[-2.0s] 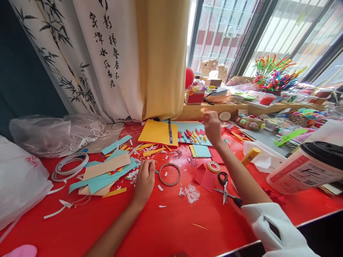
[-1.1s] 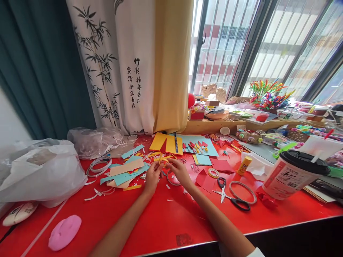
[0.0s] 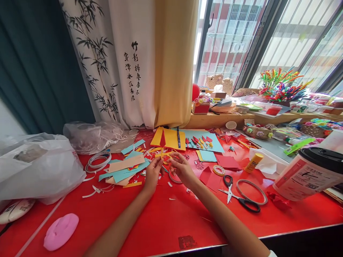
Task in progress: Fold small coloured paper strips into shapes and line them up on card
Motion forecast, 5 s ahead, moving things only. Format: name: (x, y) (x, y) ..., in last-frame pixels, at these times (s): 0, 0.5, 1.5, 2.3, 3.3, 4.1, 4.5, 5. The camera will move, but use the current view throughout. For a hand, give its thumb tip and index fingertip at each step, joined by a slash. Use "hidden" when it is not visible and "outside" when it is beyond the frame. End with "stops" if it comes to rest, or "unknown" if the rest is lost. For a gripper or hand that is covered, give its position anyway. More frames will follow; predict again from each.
yellow paper strip with red pointed tip: (163, 150) (193, 137) (168, 146) (166, 149) (171, 150) (180, 148) (172, 150) (173, 151)
thin roll of double-sided tape: (176, 174) (179, 174) (164, 161) (165, 160) (162, 154) (172, 152) (166, 158) (165, 160)
left hand: (164, 160)/(165, 159) (175, 179)/(176, 179) (157, 153)/(157, 154) (162, 156)/(162, 150) (159, 155)/(161, 154) (167, 160)/(168, 153) (165, 161)/(168, 155) (166, 161)/(168, 159)
right hand: (171, 159)/(171, 156) (192, 147)/(190, 147) (172, 163)/(167, 162) (167, 169)/(164, 162) (170, 163)/(167, 159) (175, 158)/(173, 156) (169, 165)/(166, 160) (168, 165)/(165, 162)

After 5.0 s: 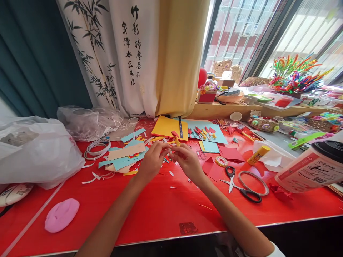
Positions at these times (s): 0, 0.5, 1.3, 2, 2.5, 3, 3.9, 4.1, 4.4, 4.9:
thin roll of double-sided tape: (167, 149) (169, 151) (173, 153) (177, 155) (178, 156) (179, 155) (190, 165) (187, 164) stops
right hand: (171, 155)/(168, 151) (172, 155)/(168, 154) (170, 154)/(169, 157) (173, 151)/(168, 149) (174, 151)/(171, 154) (175, 151)/(171, 155) (185, 147)/(181, 147) (182, 152)/(177, 152) (180, 157)/(180, 137) (181, 148)/(177, 148)

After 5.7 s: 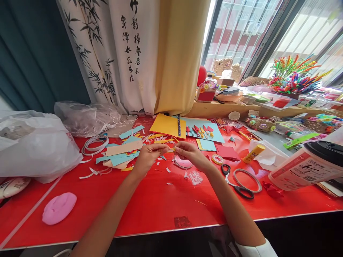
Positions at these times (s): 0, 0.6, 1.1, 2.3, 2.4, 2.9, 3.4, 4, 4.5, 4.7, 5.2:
yellow paper strip with red pointed tip: (169, 146) (170, 146) (170, 146) (168, 149) (168, 147) (169, 143) (169, 143) (169, 143) (170, 143) (172, 136) (185, 149)
left hand: (168, 149)/(170, 146) (169, 148)/(171, 142) (172, 148)/(172, 144) (165, 141)/(169, 143) (167, 143)/(170, 146) (165, 147)/(168, 144) (167, 152)/(170, 146) (166, 145)/(168, 143) (167, 146)/(169, 143) (174, 152)/(173, 142) (176, 150)/(177, 152)
right hand: (176, 148)/(175, 152) (176, 149)/(175, 153) (176, 149)/(176, 154) (174, 150)/(174, 153) (174, 148)/(173, 152) (176, 145)/(172, 152) (174, 149)/(172, 155) (174, 149)/(171, 153) (177, 146)/(170, 150) (178, 144)/(169, 139) (186, 157)/(177, 145)

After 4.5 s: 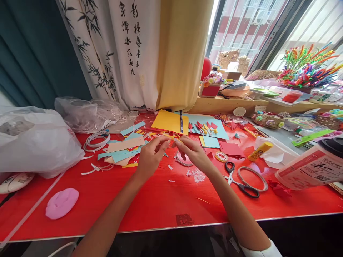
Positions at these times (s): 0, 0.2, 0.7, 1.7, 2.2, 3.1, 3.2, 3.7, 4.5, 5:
yellow paper strip with red pointed tip: (171, 139) (174, 132) (188, 146) (175, 136) (170, 140) (171, 131) (178, 133) (185, 139) (189, 146) (188, 146)
black-handled scissors: (235, 181) (235, 181) (235, 181) (228, 182) (232, 186) (195, 172) (195, 172) (195, 177) (193, 172) (191, 173)
left hand: (168, 143)/(170, 140) (176, 149)/(175, 138) (178, 147)/(179, 149) (172, 143)/(172, 147) (170, 141)/(172, 146) (171, 145)/(176, 147) (170, 144)/(176, 149) (174, 148)/(174, 159) (179, 153)/(179, 164) (179, 153)/(177, 164)
right hand: (179, 142)/(172, 147) (180, 140)/(170, 136) (189, 155)/(179, 142) (235, 184)/(224, 178) (241, 188)/(225, 176) (196, 179)/(187, 167) (195, 180)/(188, 167) (201, 195)/(183, 168) (189, 179)/(183, 167) (187, 177)/(182, 170)

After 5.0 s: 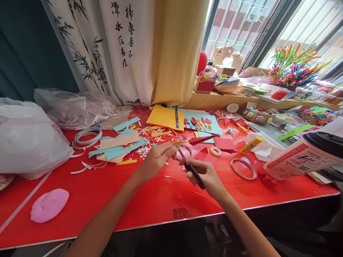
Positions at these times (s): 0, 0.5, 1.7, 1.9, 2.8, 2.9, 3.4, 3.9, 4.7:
yellow paper strip with red pointed tip: (185, 141) (185, 142) (165, 136) (158, 136) (172, 140) (172, 141) (171, 141) (171, 141) (164, 133)
black-handled scissors: (189, 168) (190, 166) (225, 176) stops
left hand: (176, 148)/(174, 160) (176, 148)/(174, 160) (171, 145)/(171, 150) (163, 139)/(163, 143) (168, 147)/(173, 139) (167, 147)/(173, 139) (168, 148)/(173, 141) (165, 146)/(170, 139) (168, 138)/(172, 138)
right hand: (184, 173)/(180, 166) (186, 173)/(183, 166) (171, 156)/(168, 150) (161, 146)/(161, 145) (176, 144)/(171, 144) (177, 144)/(171, 144) (176, 145)/(170, 145) (176, 144)/(170, 144) (182, 139)/(176, 134)

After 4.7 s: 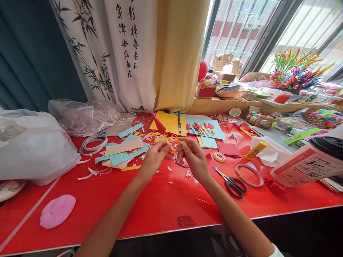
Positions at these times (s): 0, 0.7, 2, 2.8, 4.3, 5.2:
yellow paper strip with red pointed tip: (167, 139) (176, 143) (174, 145) (177, 149) (207, 117) hidden
left hand: (171, 144)/(175, 144) (172, 145)/(172, 147) (172, 150)/(171, 152) (173, 153)/(177, 148) (165, 145)/(167, 148) (171, 149)/(171, 153)
right hand: (184, 145)/(179, 140) (180, 149)/(174, 150) (176, 149)/(173, 150) (174, 151)/(178, 148) (212, 121)/(211, 123) unknown

